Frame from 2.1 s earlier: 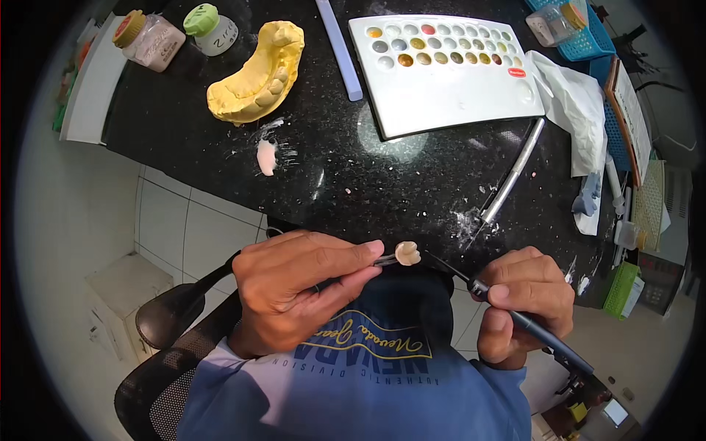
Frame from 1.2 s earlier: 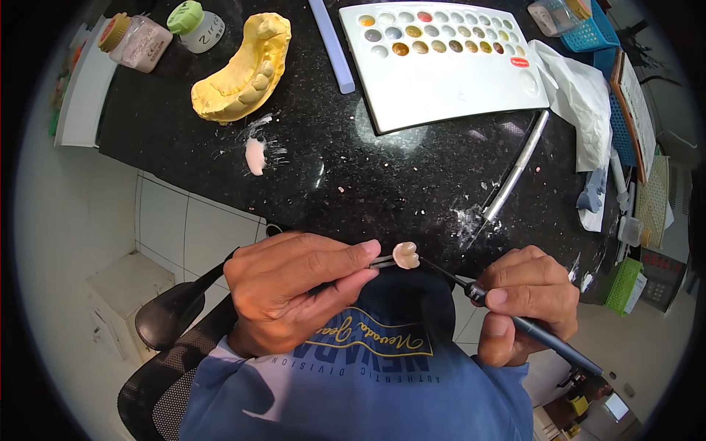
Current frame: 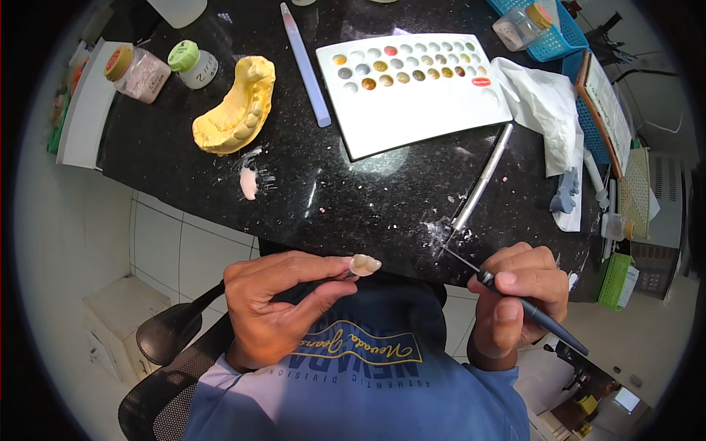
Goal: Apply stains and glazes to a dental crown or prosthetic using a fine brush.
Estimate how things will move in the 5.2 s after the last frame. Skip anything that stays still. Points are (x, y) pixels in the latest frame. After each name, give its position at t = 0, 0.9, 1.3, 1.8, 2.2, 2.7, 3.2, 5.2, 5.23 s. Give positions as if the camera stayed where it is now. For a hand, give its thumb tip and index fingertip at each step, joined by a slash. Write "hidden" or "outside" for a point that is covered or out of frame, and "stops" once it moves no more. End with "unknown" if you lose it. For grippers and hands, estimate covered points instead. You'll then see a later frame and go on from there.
metal forceps clamping a dental crown: (354, 272) (368, 295) (359, 287) (357, 282) (356, 281) (357, 277) (359, 276) stops
dark fine-tipped brush: (521, 304) (612, 179) (587, 118) (583, 120) (498, 306) (465, 313) (465, 312) (472, 313) (472, 313)
left hand: (351, 284)/(349, 265) (367, 305)/(380, 294) (344, 292)/(375, 286) (335, 289)/(370, 285) (328, 279)/(371, 286) (325, 269)/(371, 281) (327, 265)/(373, 277) (334, 271)/(377, 277) (336, 273)/(379, 277)
right hand: (492, 295)/(507, 273) (582, 144)/(577, 133) (548, 105)/(544, 102) (552, 109)/(546, 102) (466, 304)/(495, 285) (441, 309)/(462, 294) (426, 299)/(450, 288) (446, 318)/(462, 296) (447, 318)/(462, 296)

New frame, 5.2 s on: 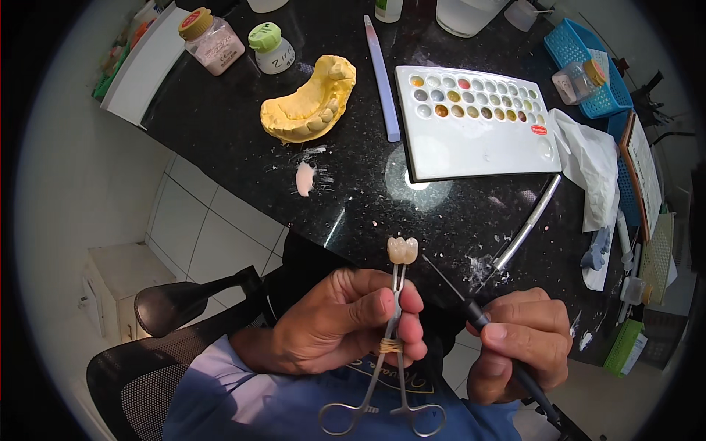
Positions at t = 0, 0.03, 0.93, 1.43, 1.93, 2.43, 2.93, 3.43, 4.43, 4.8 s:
dark fine-tipped brush: (502, 347) (502, 348) (493, 349) (486, 346) (482, 345) (486, 347) (490, 352) (481, 346) (486, 350) (491, 346)
right hand: (475, 350)/(497, 329) (475, 350)/(496, 329) (469, 347)/(489, 326) (462, 346)/(485, 327) (461, 340)/(481, 320) (466, 342)/(482, 323) (463, 353)/(489, 335) (454, 344)/(480, 326) (467, 356)/(494, 334) (456, 336)/(490, 326)

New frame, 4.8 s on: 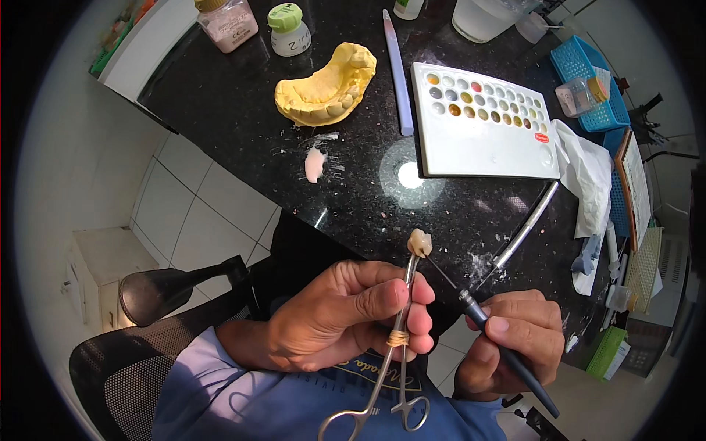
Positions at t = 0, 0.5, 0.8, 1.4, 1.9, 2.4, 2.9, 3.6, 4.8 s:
metal forceps clamping a dental crown: (408, 287) (404, 286) (401, 286) (401, 283) (401, 301) (433, 307) (427, 295) (423, 286) (427, 288)
dark fine-tipped brush: (496, 338) (502, 333) (498, 334) (518, 339) (676, 294) (630, 296) (641, 256) (446, 181) (446, 181)
silver craft knife: (526, 228) (526, 228) (526, 228) (526, 228) (526, 228) (526, 228) (526, 228) (524, 242) (490, 351)
right hand: (459, 330)/(495, 320) (476, 337)/(502, 315) (476, 334)/(500, 317) (492, 345)/(525, 333) (672, 270)/(674, 246) (642, 263)/(630, 222) (595, 274)/(604, 254) (529, 242)/(527, 220) (474, 379)/(492, 345)

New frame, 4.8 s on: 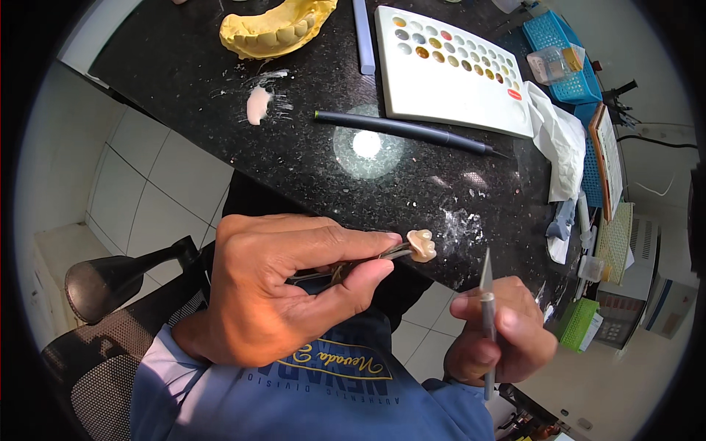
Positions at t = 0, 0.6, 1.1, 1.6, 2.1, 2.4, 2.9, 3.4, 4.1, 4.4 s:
metal forceps clamping a dental crown: (395, 252) (397, 254) (397, 254) (398, 254) (396, 254) (397, 253) (358, 248) (350, 234) (336, 226) (325, 239)
dark fine-tipped brush: (410, 130) (410, 130) (410, 130) (410, 130) (410, 130) (410, 130) (410, 130) (421, 135) (606, 206) (646, 150)
silver craft knife: (488, 322) (468, 325) (466, 323) (465, 323) (465, 322) (548, 310) (523, 226) (521, 222) (518, 215) (518, 215)
left hand: (379, 266)/(385, 239) (382, 272)/(388, 238) (383, 271)/(386, 239) (384, 272)/(390, 237) (385, 270)/(388, 239) (382, 271)/(388, 240) (364, 269)/(359, 247) (351, 261)/(355, 228) (343, 259)/(339, 220) (345, 269)/(341, 229)
right hand: (463, 358)/(481, 316) (453, 324)/(479, 313) (441, 322)/(468, 312) (436, 319)/(467, 313) (436, 319)/(465, 310) (524, 321)/(552, 302) (544, 244)/(538, 207) (512, 181)/(517, 154) (579, 158)/(601, 157) (615, 112)/(612, 76)

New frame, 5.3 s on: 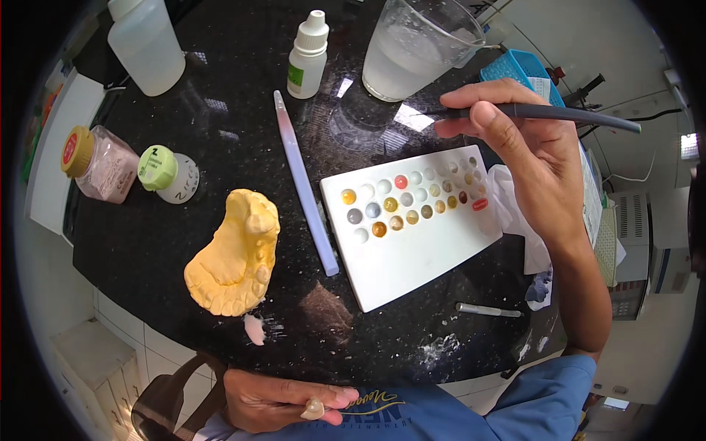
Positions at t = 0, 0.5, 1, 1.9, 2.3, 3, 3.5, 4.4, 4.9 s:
metal forceps clamping a dental crown: (312, 411) (307, 413) (311, 418) (308, 417) (310, 398) (329, 383) (328, 380) (329, 386) (329, 387)
dark fine-tipped brush: (532, 111) (525, 182) (512, 150) (505, 145) (561, 215) outside outside (403, 439) (402, 439)
left hand: (325, 403)/(337, 389) (329, 394)/(338, 378) (327, 384)/(331, 367) (331, 392)/(333, 376) (335, 406)/(338, 389) (345, 395)/(341, 379) (342, 386)/(332, 376) stops
right hand: (479, 112)/(454, 113) (476, 166)/(454, 155) (462, 167)/(458, 170) (453, 174)/(451, 173) (546, 207)/(523, 191) outside/(428, 439) (402, 429)/(403, 437) (388, 426)/outside (386, 428)/outside

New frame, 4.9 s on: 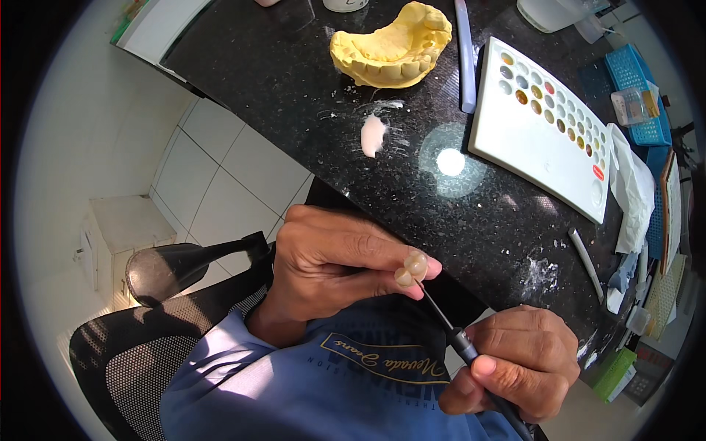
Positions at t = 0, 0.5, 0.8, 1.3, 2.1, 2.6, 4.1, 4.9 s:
metal forceps clamping a dental crown: (409, 272) (409, 272) (409, 273) (408, 273) (407, 274) (408, 275) (376, 300) (379, 298)
dark fine-tipped brush: (480, 366) (479, 366) (478, 365) (478, 364) (477, 363) (479, 368) (625, 80) (646, 99)
right hand: (452, 355)/(479, 358) (451, 352)/(476, 359) (453, 354)/(478, 362) (461, 355)/(481, 354) (456, 355)/(478, 355) (455, 357)/(480, 357) (599, 83)/(588, 84) (627, 95)/(616, 98)

